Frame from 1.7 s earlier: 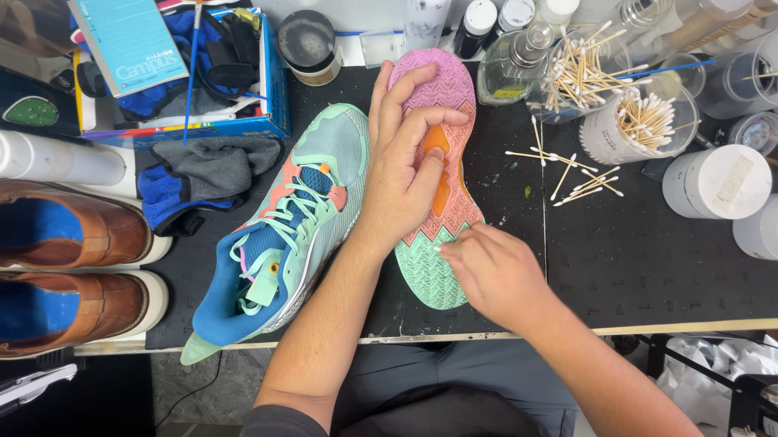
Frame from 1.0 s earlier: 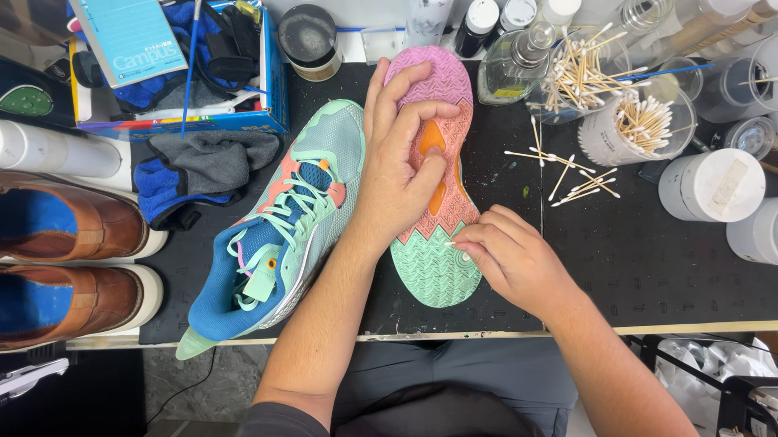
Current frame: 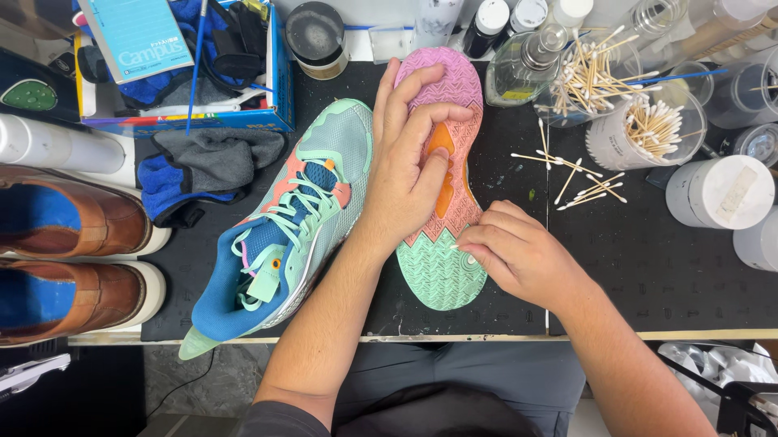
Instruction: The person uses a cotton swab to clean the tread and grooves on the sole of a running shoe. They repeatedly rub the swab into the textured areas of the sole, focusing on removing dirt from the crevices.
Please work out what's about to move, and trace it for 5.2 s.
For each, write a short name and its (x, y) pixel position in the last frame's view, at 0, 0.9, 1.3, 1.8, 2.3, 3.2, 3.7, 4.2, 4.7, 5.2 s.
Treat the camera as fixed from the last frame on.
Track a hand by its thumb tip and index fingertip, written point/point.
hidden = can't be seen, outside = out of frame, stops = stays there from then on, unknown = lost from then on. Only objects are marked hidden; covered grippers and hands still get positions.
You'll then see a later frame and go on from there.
running shoe with pink, orange and mint sole: (446, 180) (446, 178) (450, 178) (449, 179) (451, 181) (453, 184) (450, 182) (447, 184) (443, 188) (424, 189)
wooden cotton swab: (463, 248) (482, 252) (469, 273) (469, 240) (463, 240) (465, 237) (456, 249) (465, 239) (460, 259) (489, 267)
left hand: (435, 156)/(463, 119) (434, 154)/(462, 119) (433, 155)/(461, 117) (435, 156)/(463, 121) (437, 156)/(465, 125) (434, 160)/(466, 128) (434, 160)/(464, 126) (433, 160)/(461, 128) (436, 157)/(457, 131) (418, 233)/(387, 159)
right hand: (465, 252)/(462, 242) (471, 251)/(474, 245) (458, 262)/(462, 257) (476, 249)/(474, 236) (482, 249)/(469, 235) (480, 253)/(468, 239) (477, 262)/(461, 244) (476, 257)/(463, 237) (473, 272)/(469, 257) (486, 271)/(487, 261)

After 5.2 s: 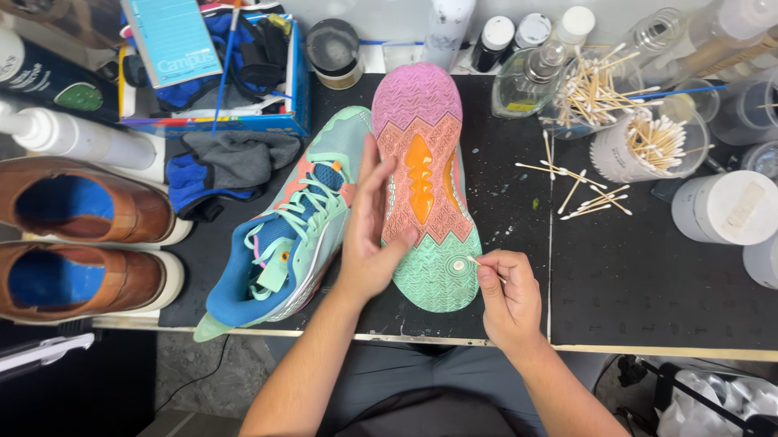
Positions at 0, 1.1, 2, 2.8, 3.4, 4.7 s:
wooden cotton swab: (486, 268) (666, 209) hidden hidden hidden hidden
wooden cotton swab: (585, 180) (585, 180) (580, 177) (567, 61) (463, 263) (457, 258)
left hand: (416, 229)/(389, 159) (429, 281)/(357, 227) (426, 282)/(368, 222) (430, 284)/(373, 224) (433, 288)/(373, 225) (439, 286)/(385, 214)
right hand: (483, 272)/(485, 263) (650, 175)/(662, 192) (573, 181)/(581, 178) (575, 70)/(582, 67) (455, 268)/(450, 259) (447, 264)/(447, 254)

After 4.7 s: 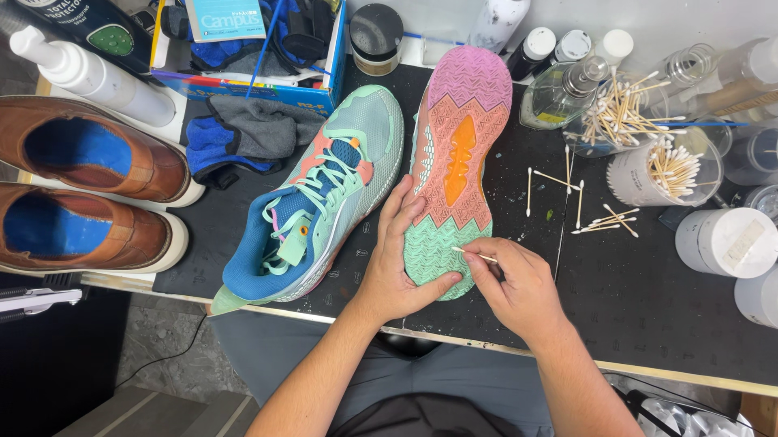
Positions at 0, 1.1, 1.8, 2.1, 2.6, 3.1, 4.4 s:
wooden cotton swab: (477, 255) (464, 252) (463, 252) (465, 251) (465, 274) (465, 265) (463, 267)
right hand: (470, 258)/(470, 248) (475, 262)/(463, 246) (471, 263)/(462, 250) (473, 263)/(465, 249) (457, 272)/(461, 265) (454, 263)/(460, 260) (452, 262)/(458, 260)

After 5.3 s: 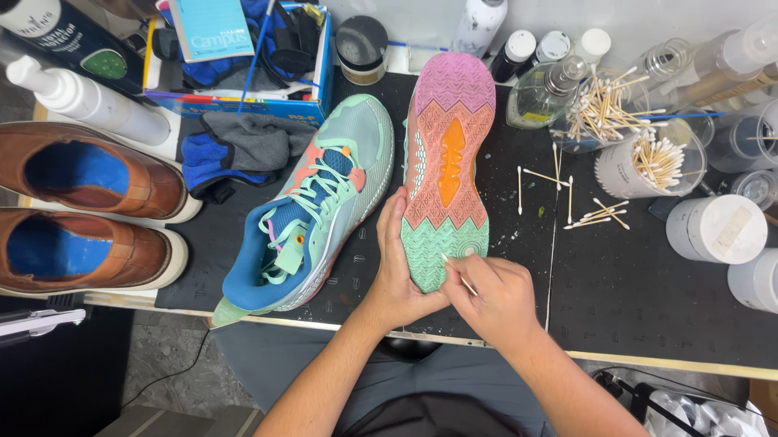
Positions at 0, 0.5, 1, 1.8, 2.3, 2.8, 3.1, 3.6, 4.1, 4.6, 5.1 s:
wooden cotton swab: (459, 274) (472, 282) (466, 250) (452, 248) (448, 254) (443, 249) (453, 250) (488, 246) (477, 259) (671, 114) hidden
left hand: (463, 281)/(397, 199) (458, 282)/(397, 197) (455, 283)/(397, 198) (453, 282)/(396, 198) (453, 280)/(395, 199) (453, 278)/(396, 199) (453, 281)/(396, 196) (463, 285)/(413, 194) (459, 286)/(410, 202) (455, 282)/(404, 213) (443, 266)/(442, 213)
right hand: (448, 268)/(456, 265) (461, 273)/(466, 267) (463, 257)/(462, 246) (456, 259)/(455, 249) (444, 260)/(449, 253) (445, 257)/(448, 251) (459, 258)/(459, 251) (470, 249)/(472, 242) (469, 265)/(471, 257) (649, 152)/(661, 138) (531, 202)/(534, 198)

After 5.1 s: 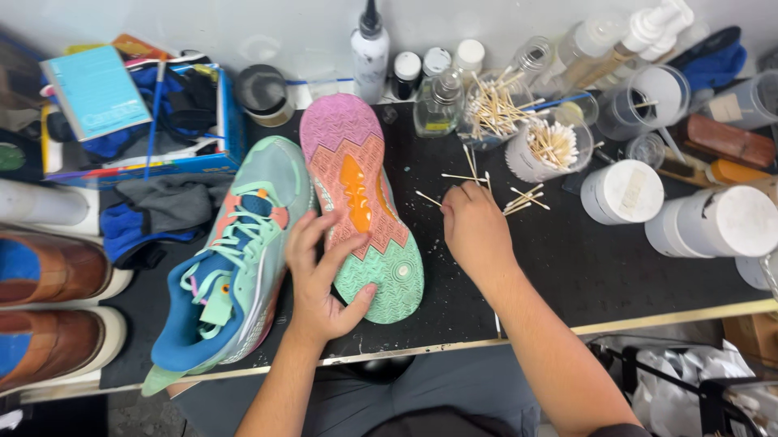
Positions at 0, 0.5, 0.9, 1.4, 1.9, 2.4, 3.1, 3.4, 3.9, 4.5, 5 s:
wooden cotton swab: (433, 202) (491, 76) (483, 67) (413, 272) (408, 278) (402, 271) (419, 266) (411, 269) (405, 272) (406, 280) (407, 279)
right hand: (445, 208)/(447, 204) (473, 87)/(475, 75) (466, 70)/(471, 71) (397, 278)/(393, 272) (392, 282)/(391, 276) (392, 284)/(392, 275) (402, 276)/(402, 265) (400, 278)/(397, 268) (396, 281)/(393, 271) (398, 289)/(398, 281) (398, 289)/(399, 281)

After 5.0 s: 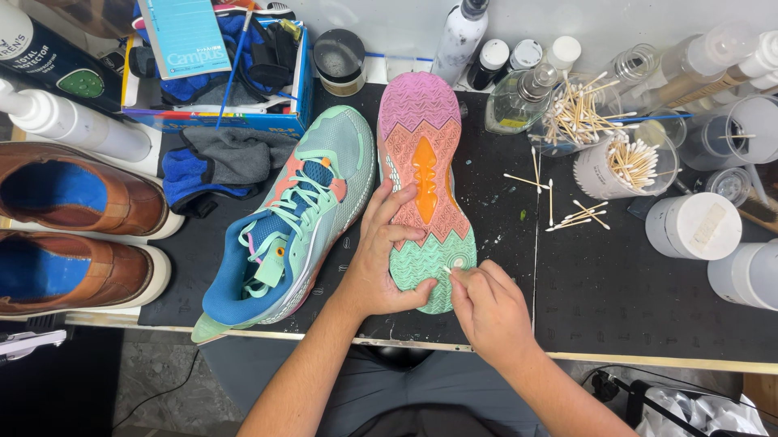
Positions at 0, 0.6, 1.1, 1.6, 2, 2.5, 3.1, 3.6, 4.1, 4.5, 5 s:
wooden cotton swab: (455, 274) (449, 267) (454, 272) (448, 265) (458, 280) (454, 272) (441, 270) (432, 267) stops
left hand: (431, 279)/(417, 231) (432, 281)/(417, 233) (431, 278)/(417, 232) (435, 288)/(416, 233) (437, 295)/(420, 232) (438, 302)/(422, 231) (435, 294)/(421, 232) (434, 291)/(420, 233) stops
right hand: (451, 283)/(455, 276) (447, 278)/(453, 272) (453, 280)/(454, 272) (450, 276)/(450, 268) (450, 286)/(456, 277) (449, 279)/(451, 271) (446, 278)/(442, 266) (447, 278)/(431, 264) stops

